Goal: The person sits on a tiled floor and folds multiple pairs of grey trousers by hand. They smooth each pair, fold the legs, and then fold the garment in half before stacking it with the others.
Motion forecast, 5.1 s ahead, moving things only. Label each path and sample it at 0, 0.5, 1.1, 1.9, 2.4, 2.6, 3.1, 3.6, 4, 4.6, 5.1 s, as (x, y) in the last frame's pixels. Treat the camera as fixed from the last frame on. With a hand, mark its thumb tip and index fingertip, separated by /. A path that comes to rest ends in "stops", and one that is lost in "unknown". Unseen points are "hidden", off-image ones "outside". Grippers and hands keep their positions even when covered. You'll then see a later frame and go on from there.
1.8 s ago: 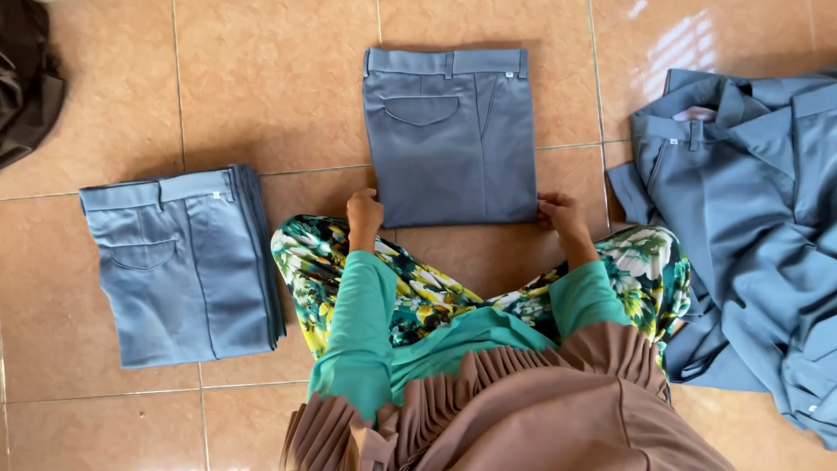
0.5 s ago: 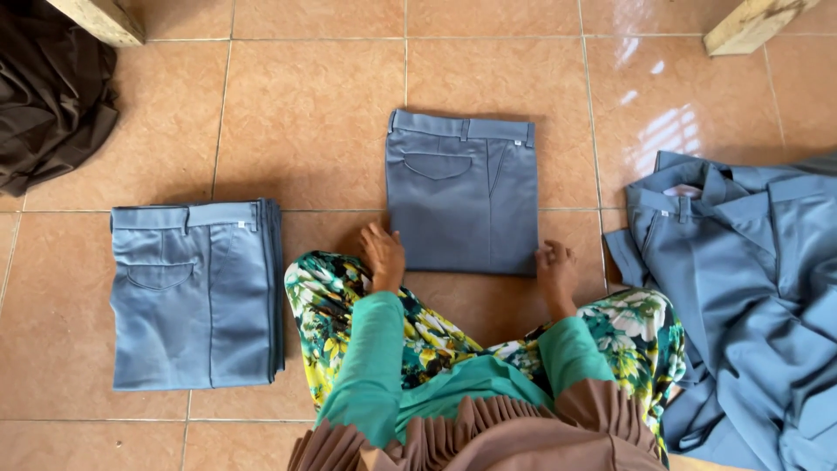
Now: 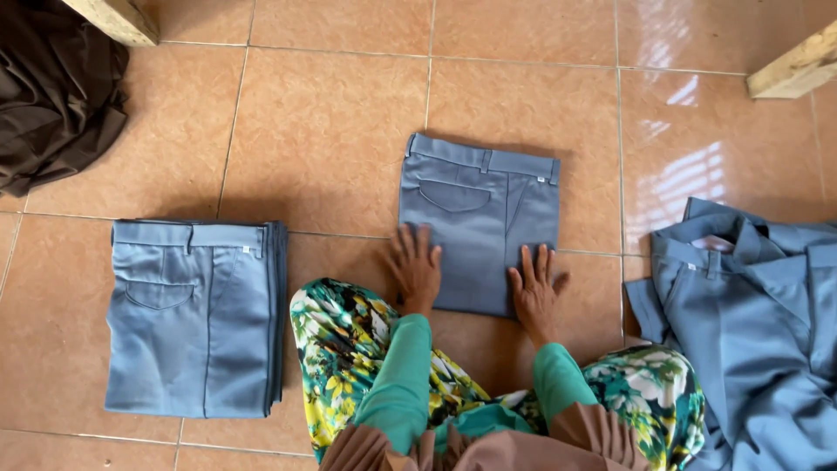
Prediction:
grey trousers with flap pocket: (479, 226) (479, 226) (484, 229) (496, 230) (418, 201) (281, 210) (210, 309) (207, 310) (187, 317) stops
left hand: (439, 247)/(423, 224) (455, 195)/(444, 172) (428, 225)/(398, 225) (439, 223)/(422, 229) (353, 187)/(343, 183) (218, 200)/(202, 199) (153, 319)/(134, 317) (156, 322)/(119, 318) (212, 302)/(182, 290) (219, 303)/(190, 294) (253, 278)/(221, 265)
right hand: (512, 272)/(525, 248) (508, 203)/(520, 180) (547, 228)/(577, 205) (539, 230)/(555, 230) (461, 190)/(469, 176) (335, 206)/(341, 186) (259, 315)/(275, 288) (270, 313)/(287, 292) (202, 291)/(182, 265) (219, 298)/(202, 270) (255, 271)/(244, 239)

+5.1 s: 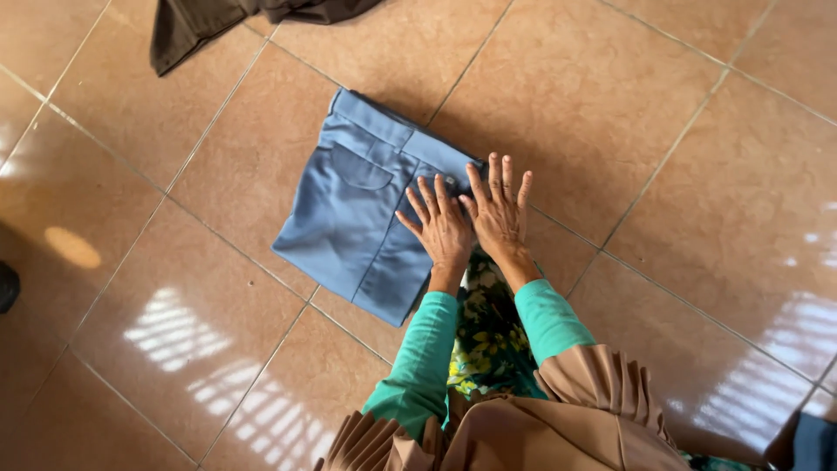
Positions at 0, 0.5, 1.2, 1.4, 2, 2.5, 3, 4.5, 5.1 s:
left hand: (456, 202)/(438, 177) (510, 197)/(497, 167) (647, 251)/(650, 220) (649, 270)/(652, 240) (794, 383)/(815, 360) outside outside (685, 307)/(708, 275) (740, 270)/(716, 272)
right hand: (460, 197)/(468, 163) (515, 193)/(532, 161) (650, 254)/(691, 240) (651, 269)/(697, 257) (800, 397)/outside (789, 454)/outside outside (754, 364)/(762, 347) (739, 313)/(775, 297)

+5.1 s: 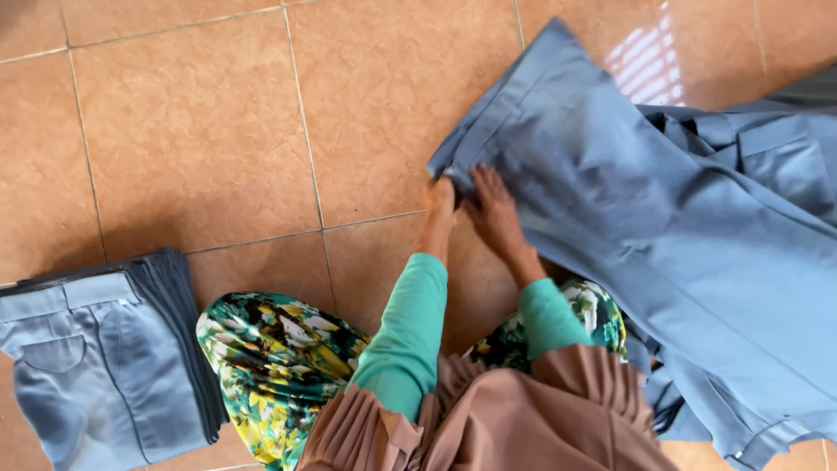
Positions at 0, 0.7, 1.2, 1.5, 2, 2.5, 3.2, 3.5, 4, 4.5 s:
grey trousers with slit pocket: (680, 229) (507, 183) (362, 200) (389, 203) (386, 209) (402, 205) (234, 195) (280, 188) (307, 195) (289, 187)
left hand: (450, 159)/(451, 167) (330, 180)/(329, 183) (200, 214)/(197, 235) (323, 225)/(340, 235) (312, 246)/(322, 276) (371, 252)/(374, 278) (199, 256)/(210, 257) (247, 240)/(235, 266) (245, 239)/(258, 257) (225, 206)/(218, 206)
right hand: (469, 196)/(475, 166) (391, 222)/(370, 188) (352, 237)/(328, 228) (344, 246)/(313, 231) (393, 158)/(398, 143) (431, 156)/(443, 137) (269, 119)/(259, 88) (442, 163)/(452, 145) (471, 191)/(501, 192) (453, 182)/(477, 166)

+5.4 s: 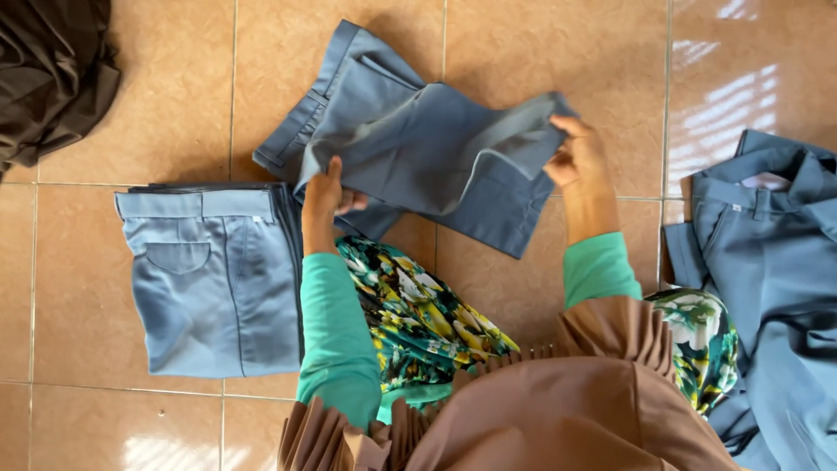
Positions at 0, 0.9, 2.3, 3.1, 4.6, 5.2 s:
grey trousers with slit pocket: (418, 150) (416, 148) (455, 156) (465, 156) (454, 154) (565, 184)
left hand: (347, 158)/(348, 186) (302, 124)/(305, 143) (447, 92)/(441, 88) (506, 145)/(508, 118) (482, 183)/(470, 165) (655, 229)/(649, 215)
right hand: (551, 114)/(553, 114) (547, 188)/(562, 178) (626, 193)/(647, 176) (586, 165)/(604, 143) (612, 201)/(630, 197) outside

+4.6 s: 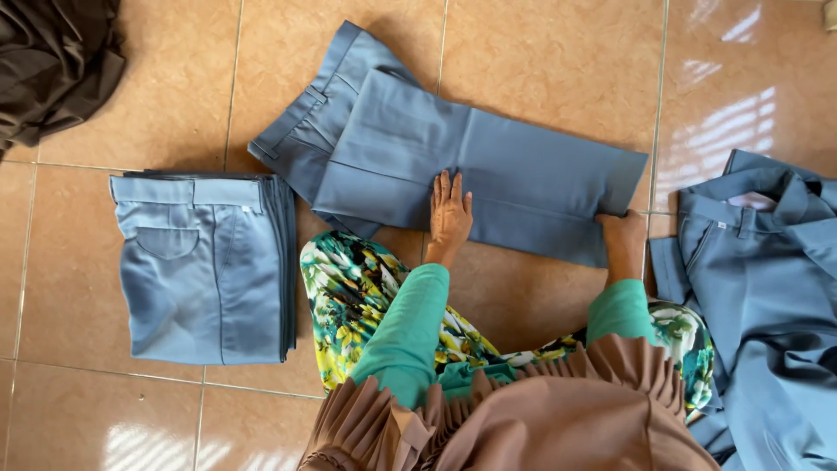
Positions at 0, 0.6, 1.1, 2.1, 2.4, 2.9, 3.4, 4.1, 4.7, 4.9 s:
grey trousers with slit pocket: (445, 164) (548, 199) (459, 171) (459, 171) (459, 171) (465, 170) (513, 181) (482, 171) (497, 173) (494, 176)
left hand: (469, 194)/(458, 176) (633, 248)/(629, 234) (464, 158)/(462, 182) (536, 173)/(540, 143) (506, 176)/(508, 151) (475, 215)/(470, 189) (503, 246)/(511, 225) (554, 275)/(551, 267) (419, 212)/(409, 195) (430, 213)/(416, 182)
right hand: (596, 218)/(614, 215) (806, 234)/(824, 205) (492, 195)/(517, 170) (578, 179)/(603, 160) (600, 215)/(621, 199) (610, 238)/(631, 222) (661, 175)/(681, 153) (491, 218)/(505, 190) stops

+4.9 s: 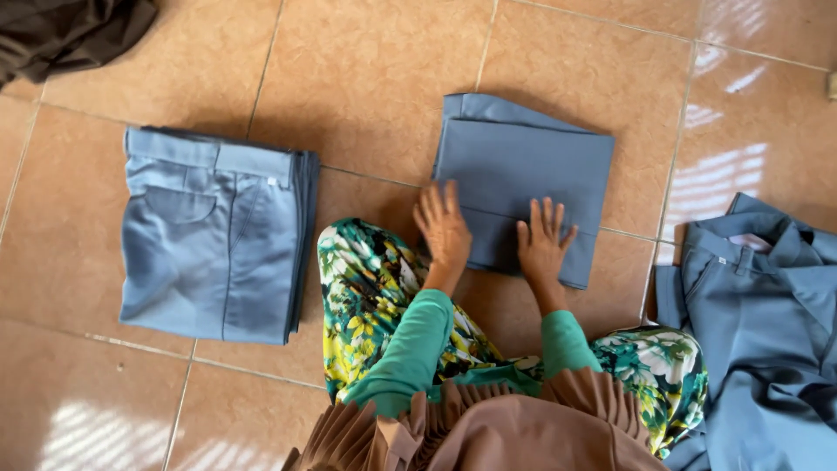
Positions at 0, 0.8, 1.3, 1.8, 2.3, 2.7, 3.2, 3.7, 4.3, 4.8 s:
grey trousers with slit pocket: (523, 187) (523, 187) (523, 187) (523, 187) (523, 187) (524, 199) (468, 201) (508, 176) (509, 181) (505, 185)
left hand: (456, 216)/(449, 184) (509, 164)/(511, 137) (530, 143)/(539, 117) (523, 195)/(524, 167) (450, 209)/(430, 178) (465, 220)/(433, 203) (508, 170)/(435, 155) (509, 251)/(494, 266) (419, 207)/(415, 200) (425, 178)/(417, 179)
right hand: (520, 224)/(535, 200) (530, 167)/(543, 143) (550, 145)/(568, 121) (527, 182)/(549, 158) (551, 235)/(575, 211) (530, 285)/(564, 236) (500, 273)/(522, 245) (542, 259)/(552, 243) (568, 234)/(577, 232) (584, 209)/(583, 216)

